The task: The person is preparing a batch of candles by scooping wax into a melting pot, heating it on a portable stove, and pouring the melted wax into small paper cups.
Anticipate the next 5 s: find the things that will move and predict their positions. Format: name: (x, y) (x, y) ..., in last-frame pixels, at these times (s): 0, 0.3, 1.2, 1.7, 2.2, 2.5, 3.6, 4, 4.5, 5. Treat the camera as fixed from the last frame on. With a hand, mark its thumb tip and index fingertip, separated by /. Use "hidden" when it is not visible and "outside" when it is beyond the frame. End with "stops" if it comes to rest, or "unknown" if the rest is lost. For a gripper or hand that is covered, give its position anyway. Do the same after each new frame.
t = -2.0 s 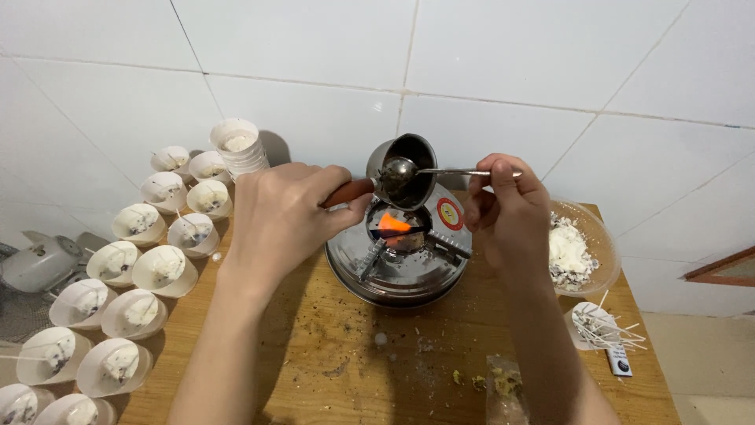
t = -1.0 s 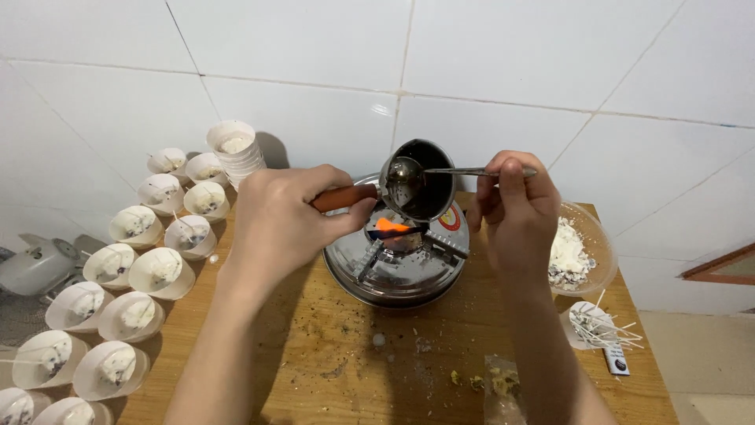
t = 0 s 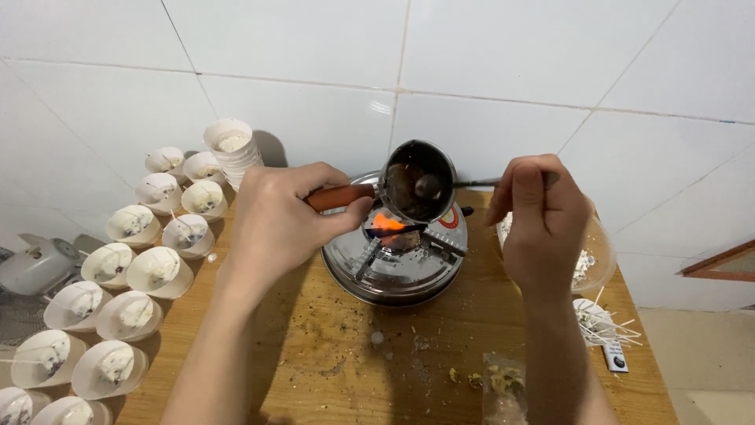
metal spoon: (474, 183) (468, 196) (463, 190) (446, 188) (453, 177) (456, 194) (454, 190) (461, 174) (454, 192) (449, 199)
right hand: (531, 162)/(499, 188) (514, 168)/(486, 192) (499, 172)/(479, 192) (480, 182)/(457, 197) (484, 185)/(464, 198) (482, 185)/(462, 200) (487, 181)/(467, 193) (491, 180)/(470, 188) (483, 182)/(464, 189) (485, 187)/(463, 198)

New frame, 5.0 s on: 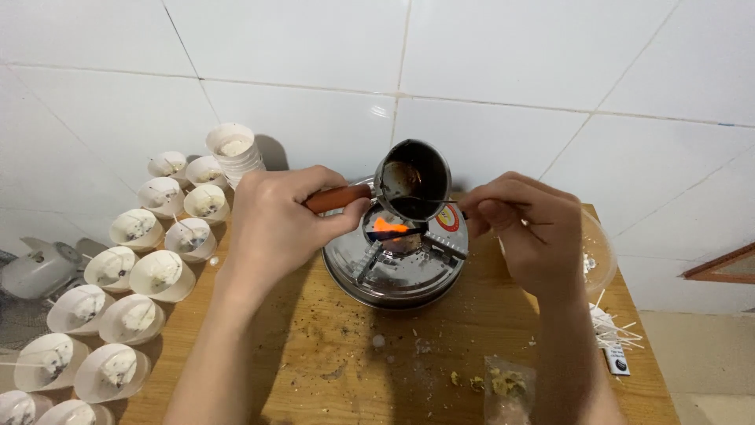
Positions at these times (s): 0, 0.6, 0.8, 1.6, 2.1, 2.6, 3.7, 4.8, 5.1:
metal spoon: (448, 202) (454, 173) (455, 190) (458, 191) (465, 178) (446, 189) (450, 187) (450, 185) (459, 168)
right hand: (484, 190)/(462, 201) (486, 184)/(466, 192) (482, 187)/(466, 197) (484, 195)/(464, 207) (500, 179)/(483, 190) (488, 170)/(475, 179) (490, 169)/(476, 179) (490, 165)/(475, 177) (512, 155)/(489, 169)

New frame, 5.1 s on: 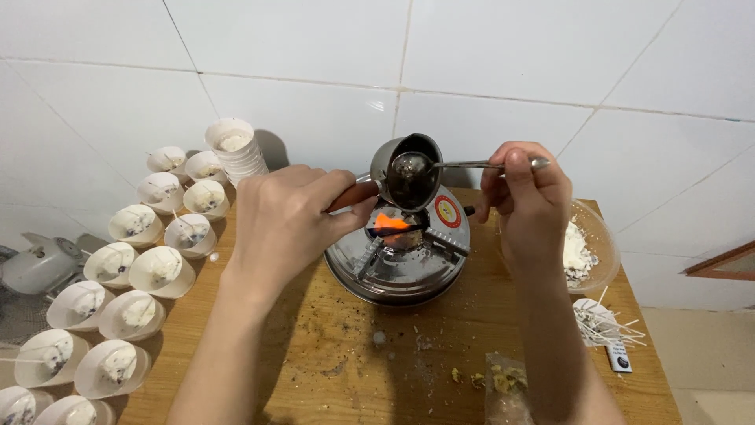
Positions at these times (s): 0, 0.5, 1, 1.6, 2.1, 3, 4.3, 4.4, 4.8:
small steel pot with wooden handle: (406, 174) (405, 168) (406, 171) (413, 174) (399, 255) (308, 411) (319, 372) (320, 374) (317, 360)
metal spoon: (462, 164) (455, 181) (466, 166) (460, 165) (461, 243) (338, 398) (340, 371) (341, 373) (394, 356)
left hand: (368, 199)/(349, 195) (368, 193)/(348, 193) (365, 190)/(347, 190) (362, 193)/(346, 187) (335, 289)/(331, 289) outside outside outside outside
right hand: (516, 151)/(493, 165) (494, 165)/(479, 179) (501, 165)/(479, 179) (513, 158)/(488, 171) (486, 230)/(476, 258) (348, 400)/(344, 396) (362, 381)/(353, 375) (365, 379)/(354, 377) (446, 339)/(427, 348)

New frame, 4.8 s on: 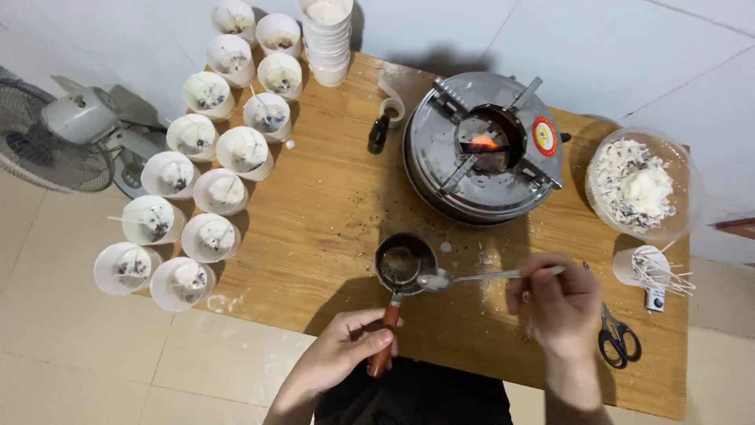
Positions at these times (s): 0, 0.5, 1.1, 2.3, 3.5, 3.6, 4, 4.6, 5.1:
small steel pot with wooden handle: (405, 266) (479, 121) (551, 96) (539, 100) (532, 100) (534, 100) (535, 98) (544, 106) (546, 96)
metal spoon: (484, 276) (639, 174) (661, 139) (603, 117) (605, 112) (608, 111) (574, 130) (606, 113) (580, 129)
left hand: (393, 335)/(407, 326) (435, 187)/(451, 185) (486, 127)/(473, 157) (476, 139)/(478, 144) (472, 142)/(474, 145) (472, 142)/(475, 146) (475, 144)/(478, 145) stops
right hand: (539, 271)/(521, 277) (730, 202)/(695, 204) (711, 157)/(688, 163) (689, 129)/(655, 126) (674, 129)/(644, 123) (670, 130)/(641, 125) (633, 129)/(613, 131) (684, 140)/(650, 138) (647, 128)/(633, 129)

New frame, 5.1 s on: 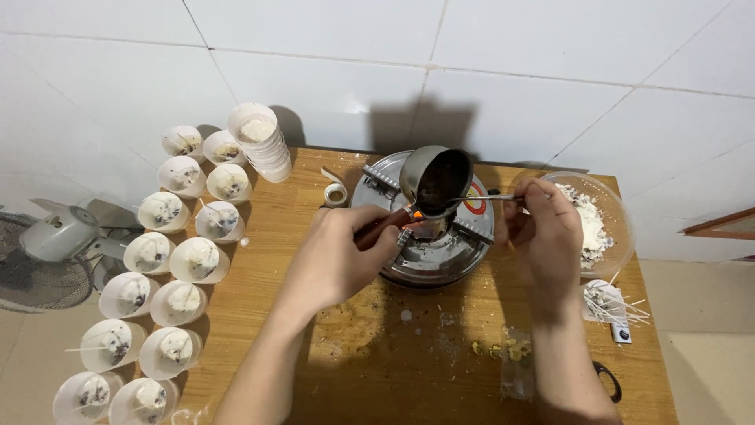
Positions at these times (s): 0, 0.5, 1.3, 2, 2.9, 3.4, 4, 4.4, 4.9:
small steel pot with wooden handle: (435, 182) (435, 185) (438, 187) (437, 186) (444, 194) (371, 315) (308, 325) (306, 311) (308, 315)
metal spoon: (481, 197) (497, 184) (502, 184) (486, 185) (488, 192) (407, 292) (327, 336) stops
left hand: (386, 232)/(395, 231) (385, 232)/(393, 231) (387, 231)/(398, 230) (387, 229)/(397, 230) (389, 237)/(403, 243) (330, 365)/(348, 378) (308, 378)/(309, 398) (306, 375)/(308, 345) (305, 377)/(316, 369)
right hand: (535, 190)/(522, 193) (557, 201)/(532, 207) (567, 195)/(541, 195) (553, 182)/(532, 187) (555, 191)/(531, 198) (427, 293)/(418, 300) (351, 413)/(332, 374) (358, 353)/(349, 333) (274, 142)/(269, 152)

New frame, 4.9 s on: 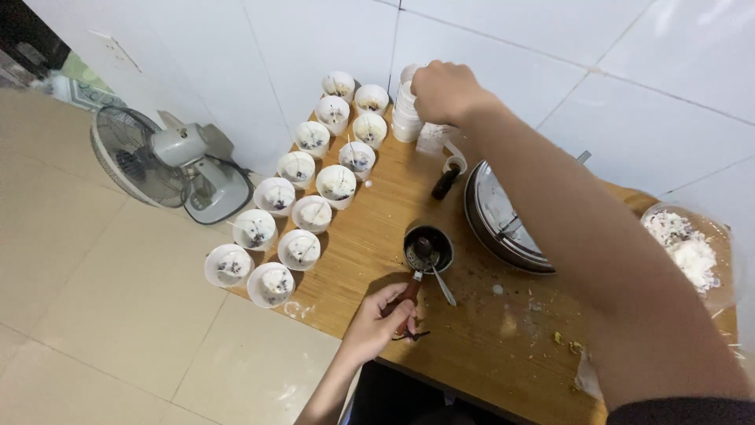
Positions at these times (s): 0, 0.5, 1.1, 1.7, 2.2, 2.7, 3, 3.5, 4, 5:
white paper cup: (413, 80) (423, 68) (518, 288) (515, 332) (515, 332) (515, 332) (515, 332) (513, 335) (563, 376) (566, 378)
left hand: (413, 302)/(420, 300) (410, 303)/(421, 297) (407, 306)/(413, 290) (405, 308)/(396, 286) (417, 347)/(404, 318) outside/(591, 415) (515, 382)/(517, 384) (520, 364)/(494, 304) (565, 409)/(549, 357) (568, 400)/(544, 347)
right hand: (439, 98)/(431, 106) (444, 90)/(436, 87) (530, 310)/(530, 311) (545, 373)/(543, 372) outside outside outside outside (537, 420)/(554, 362) (565, 368)/(595, 332)

